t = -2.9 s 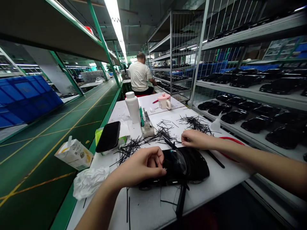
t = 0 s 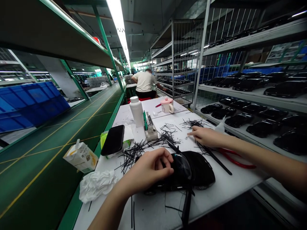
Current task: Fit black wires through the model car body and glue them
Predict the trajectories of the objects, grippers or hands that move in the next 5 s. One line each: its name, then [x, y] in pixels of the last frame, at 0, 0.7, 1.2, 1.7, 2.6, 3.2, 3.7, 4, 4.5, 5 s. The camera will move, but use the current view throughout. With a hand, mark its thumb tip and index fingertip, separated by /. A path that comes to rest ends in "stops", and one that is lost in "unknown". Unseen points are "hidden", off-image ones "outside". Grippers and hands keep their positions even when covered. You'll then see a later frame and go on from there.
left hand: [173, 172]/[172, 167] [174, 172]/[173, 168] [174, 173]/[173, 169] [175, 168]/[174, 164] [179, 158]/[173, 156] [181, 160]/[176, 159] [181, 161]/[177, 161] [181, 161]/[177, 161] [184, 166]/[177, 164] [166, 188]/[170, 184]
right hand: [194, 137]/[187, 137] [193, 140]/[180, 139] [197, 138]/[186, 137] [192, 135]/[190, 135] [181, 147]/[183, 151] [180, 156]/[182, 157] [179, 159]/[181, 160] [179, 159]/[180, 158] [183, 164]/[187, 167] [194, 177]/[198, 180]

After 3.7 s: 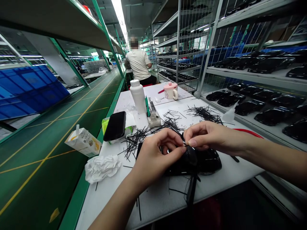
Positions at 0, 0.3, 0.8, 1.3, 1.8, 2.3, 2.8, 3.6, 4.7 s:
left hand: [187, 148]/[182, 148] [187, 148]/[182, 148] [191, 153]/[183, 150] [169, 173]/[174, 170] [172, 168]/[178, 168] [175, 169]/[173, 167] [172, 172]/[171, 165] [172, 169]/[169, 166] [172, 169]/[170, 165]
right hand: [186, 146]/[187, 147] [186, 146]/[186, 144] [189, 151]/[193, 154] [201, 164]/[205, 167] [201, 163]/[205, 166] [182, 167]/[177, 167] [189, 168]/[179, 171] [193, 174]/[183, 175] [193, 169]/[189, 177]

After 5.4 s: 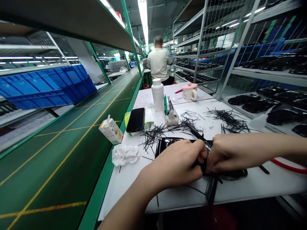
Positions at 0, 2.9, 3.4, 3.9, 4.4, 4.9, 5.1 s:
red-handled scissors: [283, 164] [241, 178] [240, 178] [273, 149] [270, 151] stops
translucent glue bottle with nozzle: [259, 123] [259, 123] [259, 123] [259, 123] [255, 117] [265, 170] [224, 170]
left hand: [199, 168]/[203, 164] [201, 157]/[192, 153] [201, 157]/[192, 153] [199, 155]/[193, 153] [197, 153]/[191, 153] [194, 154]/[189, 153] [191, 155]/[189, 156]
right hand: [216, 169]/[214, 179] [248, 197]/[239, 179] [245, 196]/[235, 181] [275, 151]/[271, 146] [247, 117]/[248, 113] [231, 162]/[230, 166] [209, 166]/[209, 172]

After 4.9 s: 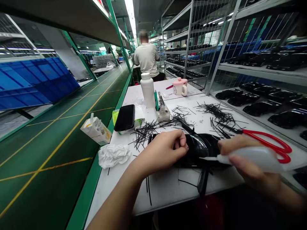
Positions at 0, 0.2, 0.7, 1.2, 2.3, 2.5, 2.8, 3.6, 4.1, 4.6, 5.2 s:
translucent glue bottle with nozzle: hidden [189, 169] [175, 175] [185, 169] [201, 167] [203, 166] [204, 166] [250, 111] [247, 108] [245, 112] [245, 112]
long flat black tool: [226, 134] [226, 134] [226, 134] [226, 134] [226, 134] [226, 134] [226, 134] [226, 134] [226, 134] [226, 134] [230, 122]
left hand: [185, 150]/[180, 149] [182, 151]/[180, 151] [182, 151]/[180, 154] [182, 151]/[179, 153] [182, 152]/[179, 152] [183, 152]/[179, 153] [183, 152]/[179, 152] [189, 150]/[180, 150] [193, 151]/[180, 150] [191, 150]/[179, 149] [189, 149]/[180, 150]
right hand: [221, 154]/[220, 158] [200, 160]/[200, 166] [200, 164]/[199, 170] [200, 166]/[200, 171] [202, 166]/[201, 170] [201, 166]/[201, 169] [201, 166]/[200, 169] [242, 112]/[239, 110] [242, 116]/[244, 111] [238, 135]/[225, 140] [224, 137]/[235, 112]

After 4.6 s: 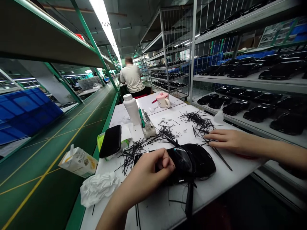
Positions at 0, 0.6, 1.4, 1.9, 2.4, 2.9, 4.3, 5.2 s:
long flat black tool: [220, 155] [198, 136] [205, 147] [202, 145] [200, 145] [204, 152] [210, 168] [204, 175]
left hand: [174, 167]/[163, 169] [173, 167]/[164, 170] [172, 168]/[165, 171] [172, 169]/[165, 172] [172, 170]/[165, 173] [166, 166]/[164, 162] [170, 176]/[173, 163] [170, 176]/[172, 166]
right hand: [218, 141]/[209, 147] [198, 150]/[203, 125] [194, 158]/[193, 157] [187, 155]/[187, 153] [186, 155]/[187, 153] [193, 169]/[191, 170] [191, 178]/[189, 181] [188, 180]/[184, 184]

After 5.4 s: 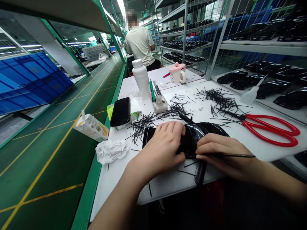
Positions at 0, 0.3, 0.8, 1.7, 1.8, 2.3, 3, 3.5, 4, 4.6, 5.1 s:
long flat black tool: [224, 155] [224, 151] [225, 150] [210, 147] [208, 147] [215, 145] [223, 148] [215, 150] [205, 140] [209, 143] [215, 142]
right hand: [201, 155]/[197, 159] [200, 155]/[198, 158] [201, 154]/[199, 156] [193, 153]/[196, 157] [192, 153]/[195, 157] [194, 152]/[195, 156] [196, 154]/[199, 159] [194, 155]/[195, 160] [190, 149]/[190, 155] [191, 150]/[191, 156] [197, 149]/[196, 156]

